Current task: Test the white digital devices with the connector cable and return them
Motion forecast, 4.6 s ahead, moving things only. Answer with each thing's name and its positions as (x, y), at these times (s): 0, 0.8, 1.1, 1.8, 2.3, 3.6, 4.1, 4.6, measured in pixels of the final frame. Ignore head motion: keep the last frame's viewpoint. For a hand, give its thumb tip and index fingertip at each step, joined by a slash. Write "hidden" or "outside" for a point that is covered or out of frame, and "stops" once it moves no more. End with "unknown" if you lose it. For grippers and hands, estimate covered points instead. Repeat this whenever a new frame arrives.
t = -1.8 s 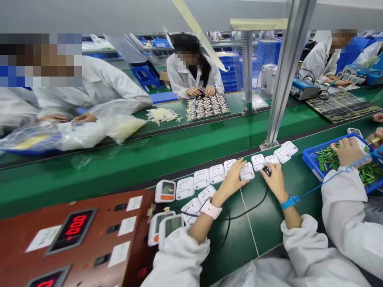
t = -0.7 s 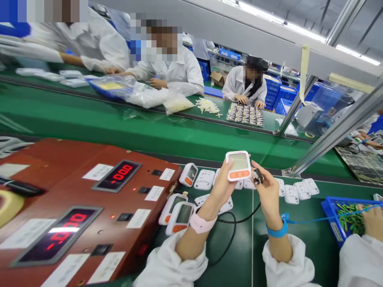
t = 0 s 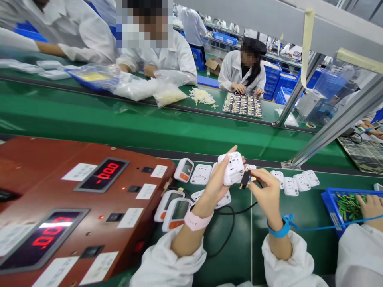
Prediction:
black connector cable: (246, 179) (239, 177) (238, 178) hidden hidden (259, 176) (266, 178) (286, 179)
white digital device with orange buttons: (232, 168) (233, 166) (232, 166) (251, 163) (246, 158) (244, 162) (241, 169) (230, 152)
left hand: (229, 154)/(236, 148) (218, 152)/(238, 147) (218, 153)/(238, 146) (247, 168)/(250, 156) (246, 164)/(243, 161) (247, 168)/(243, 157) (257, 170)/(246, 159) unknown
right hand: (250, 181)/(243, 174) (247, 181)/(244, 179) (244, 179)/(238, 177) (247, 177)/(245, 173) (246, 169)/(242, 163) (245, 174)/(246, 164) (269, 181)/(268, 168) (284, 180)/(284, 173)

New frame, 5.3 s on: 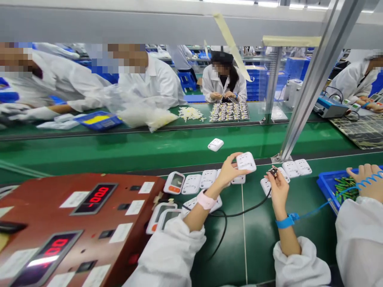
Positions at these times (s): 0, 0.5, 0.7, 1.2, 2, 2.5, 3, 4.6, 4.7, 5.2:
black connector cable: (273, 172) (242, 173) (222, 174) (230, 175) (213, 176) (218, 173) hidden hidden hidden (255, 172)
white digital device with orange buttons: (246, 163) (215, 161) (212, 161) (220, 164) (222, 166) (223, 166) (239, 161) (247, 163) (242, 167) (225, 166)
left hand: (250, 173)/(244, 155) (207, 159)/(209, 150) (198, 156)/(205, 144) (186, 153)/(208, 143) (185, 154)/(210, 144) (199, 158)/(209, 146) (223, 166)/(225, 159) (225, 168)/(227, 158) (222, 167)/(225, 157) (229, 164)/(224, 157)
right hand: (269, 174)/(272, 167) (240, 176)/(243, 170) (228, 176)/(228, 172) (332, 171)/(310, 157) (217, 177)/(213, 178) (222, 174)/(218, 173) (257, 165)/(257, 168) (260, 166)/(258, 160) (251, 170)/(248, 162) (255, 174)/(258, 162)

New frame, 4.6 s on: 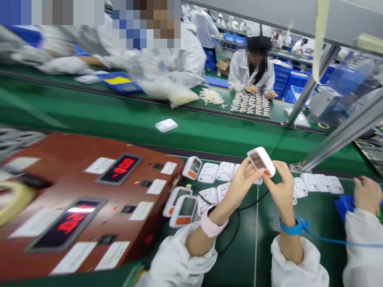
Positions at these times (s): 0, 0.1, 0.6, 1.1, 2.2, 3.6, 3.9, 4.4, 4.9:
black connector cable: hidden hidden (280, 178) (294, 185) (301, 191) (252, 175) (251, 175) (249, 176) (247, 175)
white digital device with orange buttons: (261, 162) (250, 166) (251, 163) hidden (170, 126) stops
white digital device with orange buttons: hidden hidden (285, 188) (285, 188) (278, 192) (244, 163) stops
left hand: (265, 170)/(260, 158) (262, 168)/(258, 157) (261, 164)/(253, 154) unknown
right hand: (286, 173)/(285, 166) (278, 175)/(276, 166) (281, 180)/(285, 168) (293, 185)/(292, 179) (297, 189)/(300, 182) (259, 179)/(257, 177) (259, 179)/(257, 179) (257, 180)/(254, 181) (254, 178)/(248, 175)

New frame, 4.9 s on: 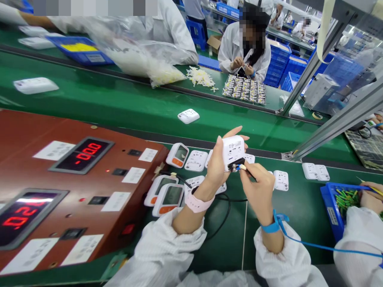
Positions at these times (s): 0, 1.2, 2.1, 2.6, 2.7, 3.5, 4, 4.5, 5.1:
black connector cable: (236, 165) hidden hidden (266, 166) (280, 170) (294, 188) (294, 187) (291, 184) (280, 178)
white digital device with orange buttons: (233, 151) (255, 150) (249, 149) (239, 148) (234, 143) (211, 121) stops
white digital device with orange buttons: (310, 171) (310, 171) (310, 171) (310, 171) (310, 171) (310, 171) (306, 177) (285, 165) (245, 144)
left hand: (219, 134)/(241, 128) (260, 157)/(258, 152) (258, 156)/(253, 144) (258, 155)/(248, 143) (255, 147)/(249, 142) (294, 174)/(299, 173) (305, 185)/(313, 179) unknown
right hand: (244, 168)/(238, 165) (262, 156)/(255, 156) (255, 160)/(255, 150) (270, 168)/(272, 156) (277, 170)/(281, 161) (289, 184)/(296, 176) (289, 185)/(298, 178) (286, 183)/(290, 175) (277, 178)/(286, 168)

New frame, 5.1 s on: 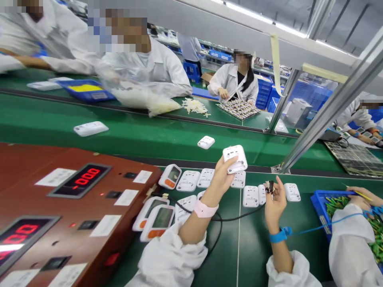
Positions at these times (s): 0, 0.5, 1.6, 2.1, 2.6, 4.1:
black connector cable: (270, 188) (235, 176) (237, 175) (237, 176) (236, 176) hidden
white digital device with orange buttons: (235, 159) (231, 161) (233, 165) (234, 166) (233, 166) (249, 162)
left hand: (239, 156)/(233, 144) (212, 145)/(231, 140) (218, 149)/(235, 143) (220, 149)/(237, 145) (220, 149)/(237, 145) (250, 164)/(246, 159)
right hand: (267, 189)/(274, 178) (241, 179)/(239, 175) (244, 178)/(243, 178) (245, 179)/(242, 179) (242, 178)/(238, 179) (251, 166)/(247, 166)

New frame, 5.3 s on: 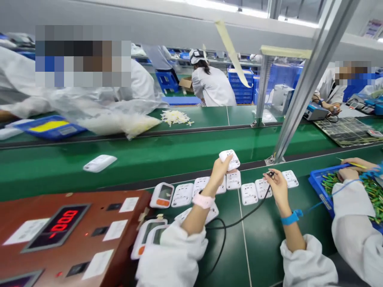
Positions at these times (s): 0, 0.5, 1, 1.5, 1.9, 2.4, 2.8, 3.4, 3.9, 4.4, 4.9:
black connector cable: (271, 175) (263, 184) (270, 188) (270, 183) (253, 176) (228, 179) (228, 180) (227, 180) (226, 180) (247, 189) (241, 192)
white digital device with orange buttons: (230, 159) (207, 147) stops
white digital device with orange buttons: (290, 179) (290, 179) (287, 171) (234, 167) (213, 166) (214, 168) (218, 168) (218, 168) (218, 168) (237, 166) (234, 162)
left hand: (234, 155)/(235, 157) (256, 157)/(255, 154) (291, 181)/(286, 163) (234, 162)/(234, 152) (194, 156)/(209, 145) (198, 158)/(215, 147) (204, 160)/(220, 148) (205, 160)/(222, 148) (204, 159)/(223, 147) (230, 166)/(234, 154) (232, 166)/(233, 164)
right hand: (265, 177)/(268, 170) (260, 188)/(259, 178) (268, 189)/(267, 179) (267, 186)/(270, 175) (250, 182)/(252, 169) (233, 182)/(232, 177) (236, 181)/(234, 180) (235, 181)/(231, 182) (233, 179)/(228, 178) (236, 178)/(234, 174) (229, 180)/(230, 171)

